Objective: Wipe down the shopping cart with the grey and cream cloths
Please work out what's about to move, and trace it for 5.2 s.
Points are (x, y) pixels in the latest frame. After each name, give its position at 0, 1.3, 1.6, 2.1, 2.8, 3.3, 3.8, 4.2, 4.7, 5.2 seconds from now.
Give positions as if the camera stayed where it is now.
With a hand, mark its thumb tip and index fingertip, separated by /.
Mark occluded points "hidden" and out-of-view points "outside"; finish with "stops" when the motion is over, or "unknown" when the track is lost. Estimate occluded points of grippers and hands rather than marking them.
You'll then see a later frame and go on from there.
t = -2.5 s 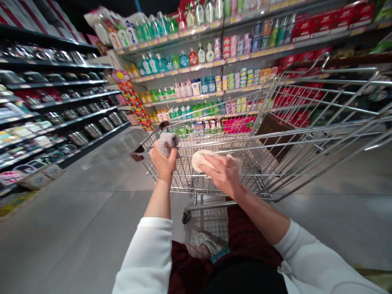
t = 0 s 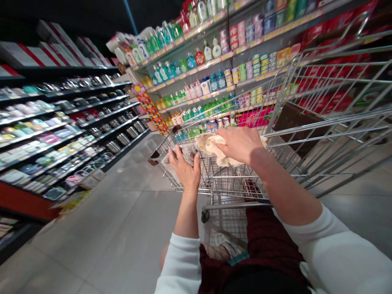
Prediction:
grey cloth: (183, 155) (188, 173) (162, 157) (167, 170) (172, 178) (172, 173) (186, 182) (189, 180) (204, 178) (208, 190)
left hand: (196, 155)/(176, 146) (190, 179)/(184, 170) (169, 163)/(156, 154) (172, 175)/(161, 168) (181, 185)/(167, 179) (181, 177)/(173, 172) (197, 188)/(188, 179) (194, 183)/(190, 179) (208, 185)/(203, 174) (208, 199)/(209, 188)

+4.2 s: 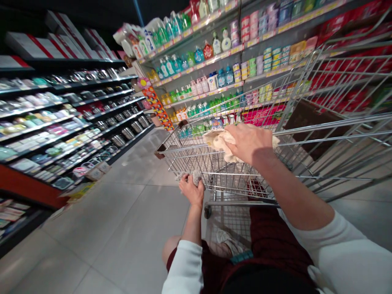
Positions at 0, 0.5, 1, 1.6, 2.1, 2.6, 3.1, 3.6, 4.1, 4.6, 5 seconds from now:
grey cloth: (194, 177) (209, 175) (212, 188) (213, 176) (212, 175) (218, 187) (230, 177) (226, 187) (215, 197) (210, 135) (210, 134)
cream cloth: (224, 144) (224, 143) (224, 143) (224, 144) (225, 143) (224, 143) (224, 144) (224, 142) (223, 142) (234, 144) (235, 173)
left hand: (199, 180)/(194, 176) (213, 182)/(208, 172) (212, 196)/(214, 186) (220, 184)/(222, 172) (218, 185)/(222, 175) (220, 194)/(224, 183) (235, 187)/(242, 177) (226, 195)/(234, 187) (211, 203)/(215, 194) (209, 140)/(207, 133) (210, 140)/(207, 136)
right hand: (226, 140)/(229, 132) (225, 141)/(227, 130) (226, 141)/(228, 131) (225, 140)/(228, 130) (226, 140)/(229, 131) (226, 139)/(229, 131) (225, 140)/(227, 130) (226, 141)/(227, 131) (225, 142)/(227, 130) (228, 146)/(223, 131) (241, 176)/(232, 174)

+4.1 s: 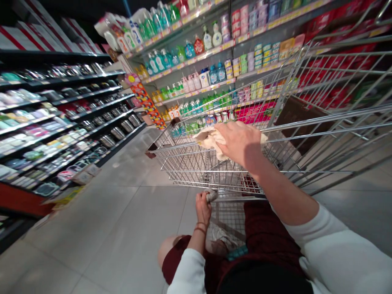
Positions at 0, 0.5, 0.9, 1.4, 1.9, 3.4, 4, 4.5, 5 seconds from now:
grey cloth: (209, 196) (202, 134) (202, 133) (201, 134) (200, 134) (197, 135) stops
cream cloth: (216, 141) (226, 144) (228, 172) (237, 189) (246, 160) (261, 191) (339, 162) (287, 191) (327, 177)
left hand: (206, 202)/(209, 193) (201, 140)/(198, 132) (202, 139)/(199, 135) (201, 139)/(198, 134) (200, 140)/(196, 134) (199, 141)/(194, 133) stops
right hand: (218, 142)/(218, 129) (221, 145)/(215, 130) (234, 174)/(225, 173) (239, 193)/(234, 193) (258, 166)/(253, 158) (272, 197)/(263, 193) (321, 177)/(325, 169) (286, 203)/(279, 198) (320, 191)/(313, 185)

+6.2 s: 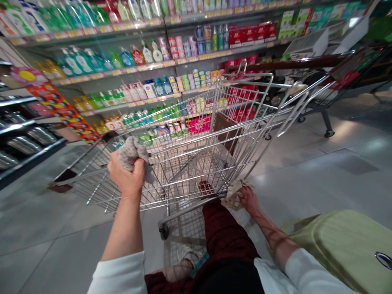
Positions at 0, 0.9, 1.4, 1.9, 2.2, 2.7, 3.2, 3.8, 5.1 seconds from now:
grey cloth: hidden (134, 154) (135, 154) (137, 155) (137, 157) (138, 155) (138, 152) (139, 153) (151, 148)
cream cloth: (235, 194) (257, 165) (242, 183) (240, 196) (287, 159) (237, 125) (175, 150) (240, 130) hidden
right hand: (242, 197)/(237, 190) (257, 163)/(259, 164) (240, 180)/(243, 181) (244, 183)/(248, 187) (283, 163)/(289, 164) (228, 135)/(235, 127) (165, 155)/(167, 145) (244, 123)/(250, 125) unknown

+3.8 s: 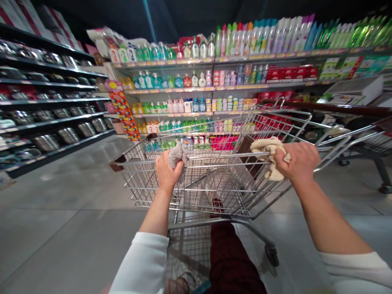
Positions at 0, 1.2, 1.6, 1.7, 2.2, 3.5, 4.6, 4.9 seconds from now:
grey cloth: (178, 155) (188, 154) (194, 157) (178, 159) (135, 162) (200, 152) (172, 162) (179, 159)
cream cloth: (271, 157) hidden hidden hidden (278, 149) (235, 159) (221, 166) (204, 167)
left hand: (179, 161)/(174, 153) (188, 160)/(184, 153) (192, 165)/(189, 157) (178, 166)/(175, 159) (132, 169)/(132, 157) (199, 152)/(196, 156) (166, 154)/(168, 162) (175, 153)/(176, 160)

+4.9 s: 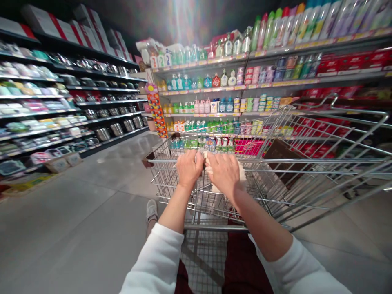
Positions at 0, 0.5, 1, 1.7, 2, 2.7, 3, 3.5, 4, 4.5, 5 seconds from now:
cream cloth: (228, 171) (260, 166) (332, 171) (298, 166) (250, 167) (224, 155) (229, 188) (239, 246) (246, 166) (230, 196) (268, 176)
right hand: (208, 164)/(207, 154) (257, 164)/(257, 156) (339, 157)/(345, 160) (301, 156)/(305, 163) (249, 158)/(254, 162) (223, 175)/(218, 169) unknown

